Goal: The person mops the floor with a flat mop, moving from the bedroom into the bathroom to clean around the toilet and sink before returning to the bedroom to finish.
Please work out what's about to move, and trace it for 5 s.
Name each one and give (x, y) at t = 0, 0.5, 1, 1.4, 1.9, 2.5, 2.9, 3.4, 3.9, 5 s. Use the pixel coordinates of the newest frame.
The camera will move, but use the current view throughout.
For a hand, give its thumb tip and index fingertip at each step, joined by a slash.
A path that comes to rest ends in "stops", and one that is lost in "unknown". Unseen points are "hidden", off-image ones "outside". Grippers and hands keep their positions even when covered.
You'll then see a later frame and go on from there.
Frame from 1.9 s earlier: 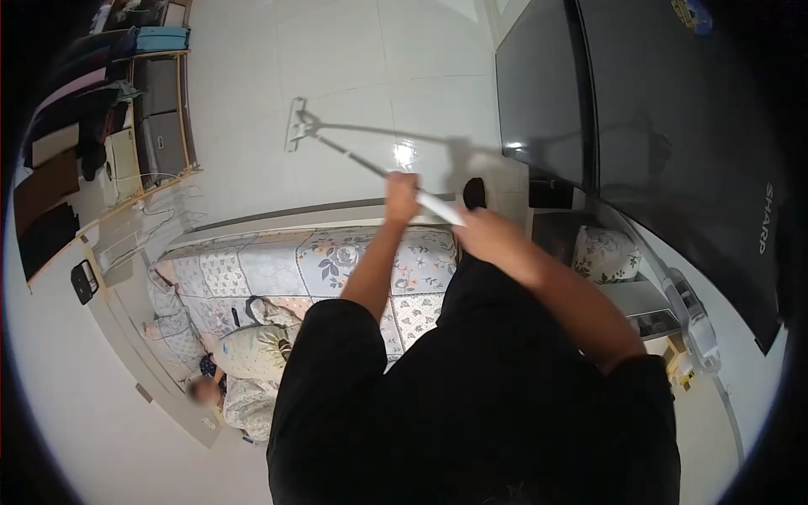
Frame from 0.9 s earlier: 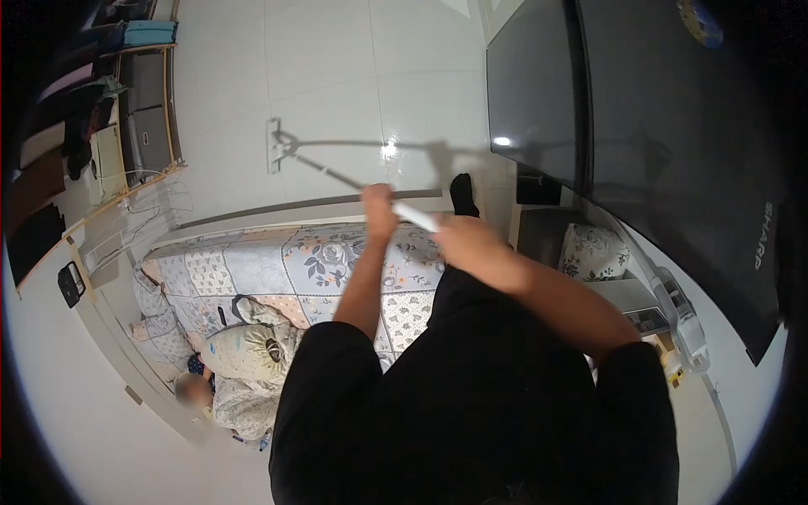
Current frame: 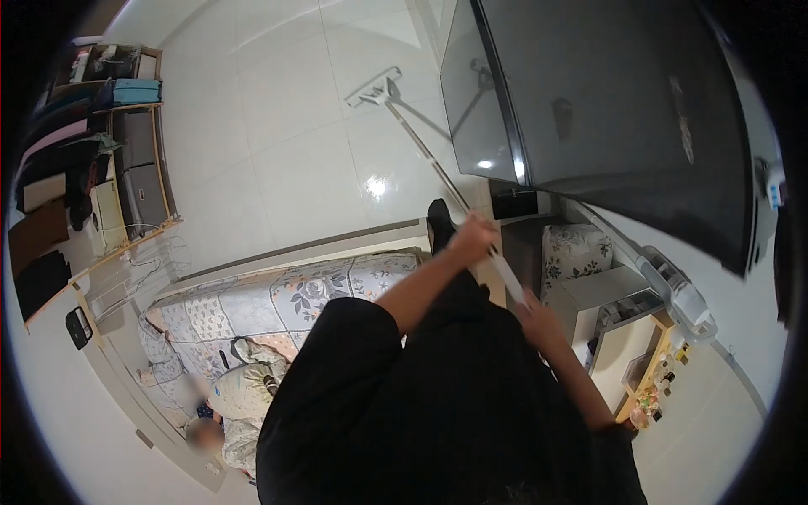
flat mop with metal pole and white grip: (437, 168) (498, 311) (472, 234) (503, 319) (493, 312) (520, 380) (515, 379) (519, 369) (512, 406) (512, 415)
left hand: (486, 245)/(490, 241) (524, 360)/(527, 358) (476, 279)/(479, 271) (510, 383)/(513, 378) (484, 342)/(489, 335) (508, 403)/(512, 398) (499, 402)/(500, 400) (497, 385)/(500, 379) (499, 438)/(504, 433) (496, 419)/(499, 414)
right hand: (521, 305)/(524, 288) (556, 417)/(560, 407) (504, 338)/(504, 325) (539, 434)/(540, 423) (513, 400)/(516, 384) (527, 450)/(529, 441) (515, 448)/(517, 438) (512, 433)/(516, 423) (511, 475)/(516, 467) (501, 460)/(507, 452)

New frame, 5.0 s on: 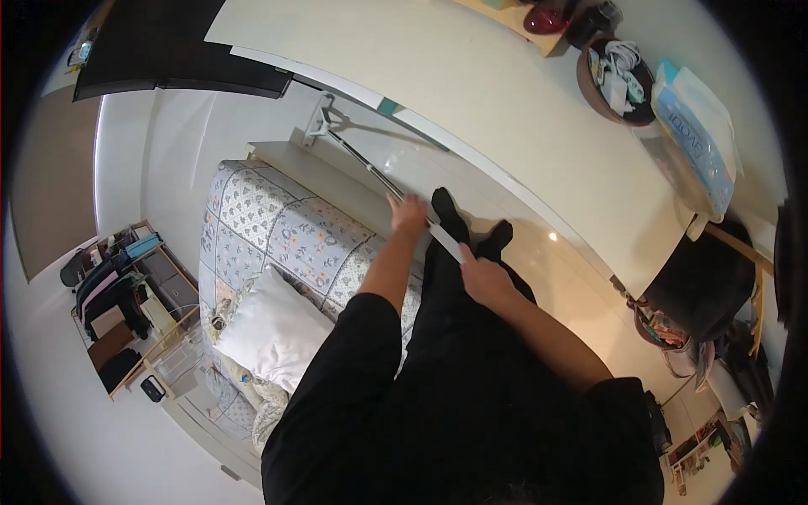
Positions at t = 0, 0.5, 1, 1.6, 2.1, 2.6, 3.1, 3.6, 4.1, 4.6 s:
flat mop with metal pole and white grip: (376, 173) (455, 233) (355, 172) (318, 143) (388, 180) (342, 154) (532, 277) (439, 203) (479, 240) (391, 188)
left hand: (422, 214)/(421, 206) (521, 305)/(526, 292) (426, 234)/(427, 230) (368, 183)/(371, 177) (456, 247)/(458, 242) (398, 199)/(398, 191) (577, 347)/(580, 341) (480, 242)/(479, 232) (532, 300)/(536, 293) (444, 235)/(443, 215)
right hand: (466, 269)/(467, 248) (573, 380)/(577, 359) (481, 295)/(487, 268) (397, 218)/(402, 199) (488, 290)/(495, 268) (432, 237)/(430, 214) (615, 395)/(616, 374) (531, 298)/(528, 274) (581, 358)/(581, 336) (476, 272)/(475, 252)

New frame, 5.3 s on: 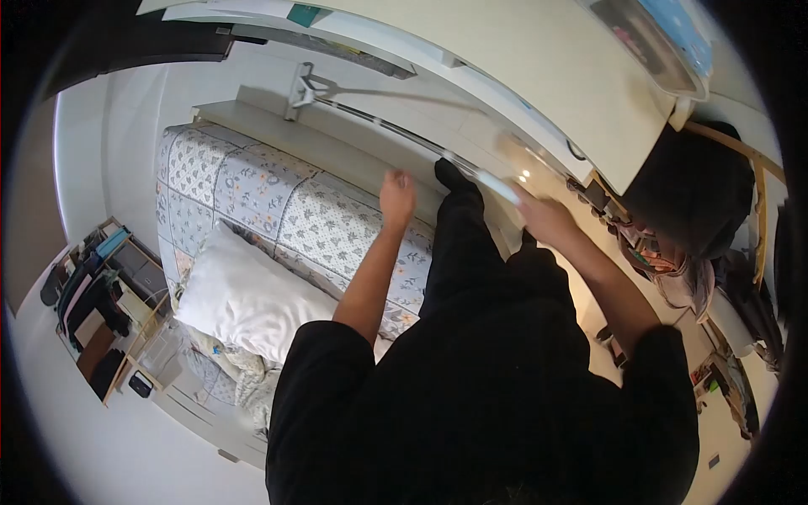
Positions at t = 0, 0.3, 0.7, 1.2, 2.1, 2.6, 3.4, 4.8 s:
flat mop with metal pole and white grip: (389, 126) (396, 130) (584, 253) (572, 217) (599, 270) (520, 205) (439, 144) (485, 183)
left hand: (407, 175)/(400, 172) (440, 257)/(434, 256) (504, 301)/(497, 300) (495, 291)/(486, 289) (520, 294)/(512, 289) (478, 308)/(471, 311) (424, 270)/(423, 272) (483, 277)/(479, 279)
right hand: (523, 209)/(514, 185) (501, 187)/(495, 169) (648, 345)/(650, 331) (638, 292)/(638, 281) (648, 348)/(650, 337) (608, 269)/(609, 260) (571, 238)/(575, 223) (538, 239)/(543, 234)

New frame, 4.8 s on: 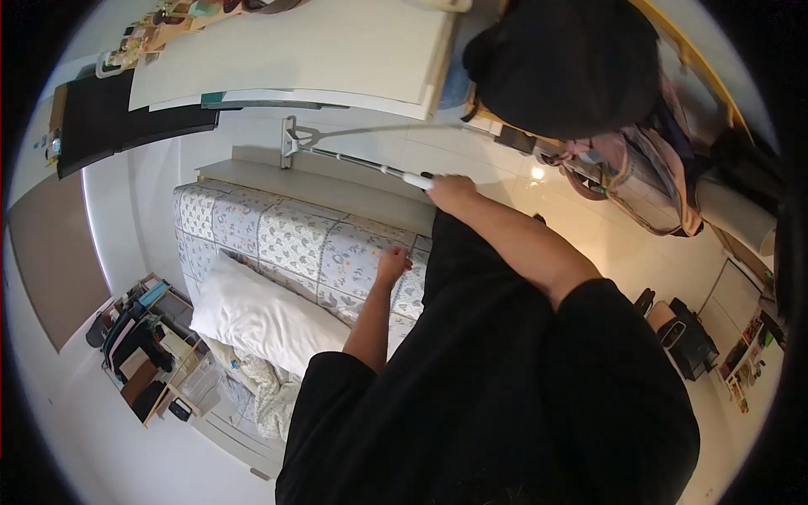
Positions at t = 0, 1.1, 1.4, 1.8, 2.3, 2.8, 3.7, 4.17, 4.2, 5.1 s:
flat mop with metal pole and white grip: (353, 160) (545, 222) (507, 220) (591, 285) (454, 226) (508, 232) (488, 252) (587, 284) (595, 291) (573, 266)
left hand: (406, 249)/(407, 253) (497, 310)/(491, 311) (471, 314)/(464, 314) (450, 318)/(445, 320) (444, 327)/(440, 326) (446, 319)/(440, 318) (488, 241)/(489, 227) (602, 299)/(603, 294) (617, 313)/(616, 310) (568, 264)/(567, 260)
right hand: (430, 194)/(441, 189) (613, 273)/(618, 266) (577, 267)/(583, 262) (661, 364)/(669, 359) (532, 270)/(537, 265) (598, 293)/(607, 280) (540, 339)/(534, 321) (672, 366)/(668, 366) (682, 382)/(676, 381) (643, 321)/(640, 321)

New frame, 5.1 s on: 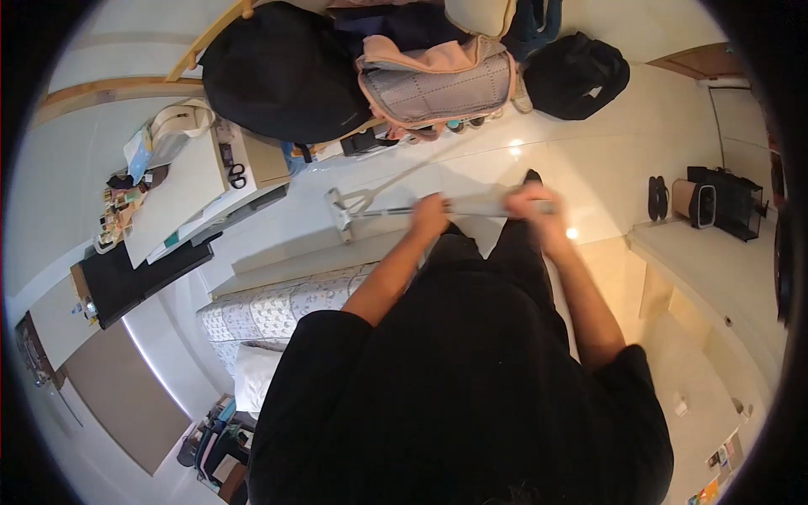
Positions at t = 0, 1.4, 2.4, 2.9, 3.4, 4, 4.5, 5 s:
flat mop with metal pole and white grip: (404, 211) (631, 136) (690, 174) (665, 202) (622, 243) (681, 208) (687, 212) (706, 202)
left hand: (446, 209)/(444, 206) (668, 166)/(664, 165) (708, 189)/(705, 184) (673, 208)/(670, 206) (626, 235)/(622, 235) (717, 215)/(714, 212) (687, 217)/(686, 214) (713, 219)/(712, 217)
right hand: (514, 204)/(514, 207) (758, 169)/(755, 174) unknown

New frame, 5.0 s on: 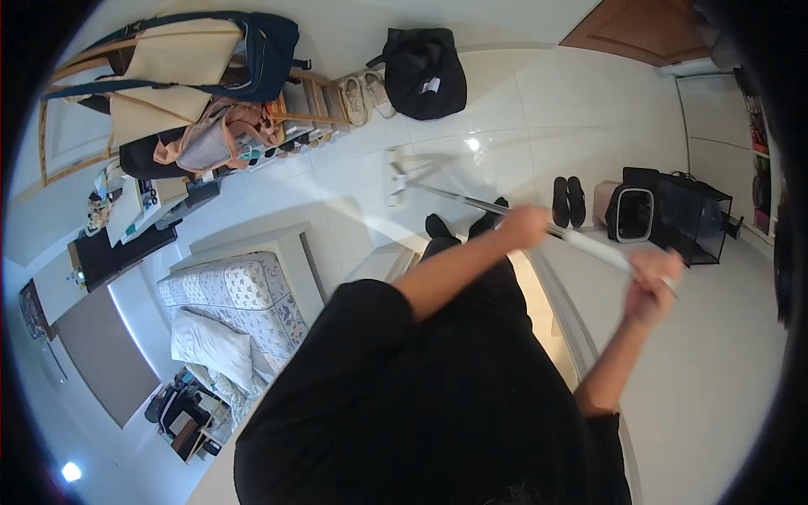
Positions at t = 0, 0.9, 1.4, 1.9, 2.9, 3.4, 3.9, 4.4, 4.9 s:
flat mop with metal pole and white grip: (475, 203) (654, 195) (741, 194) (719, 157) (680, 125) (602, 178) (691, 147) (568, 166) (686, 149)
left hand: (542, 228)/(541, 225) (685, 250)/(680, 246) (715, 261)/(719, 252) (687, 226)/(691, 232) (598, 28)/(613, 24) (460, 58)/(454, 56) (569, 26)/(565, 24) (498, 16)/(491, 16) (517, 20)/(512, 19)

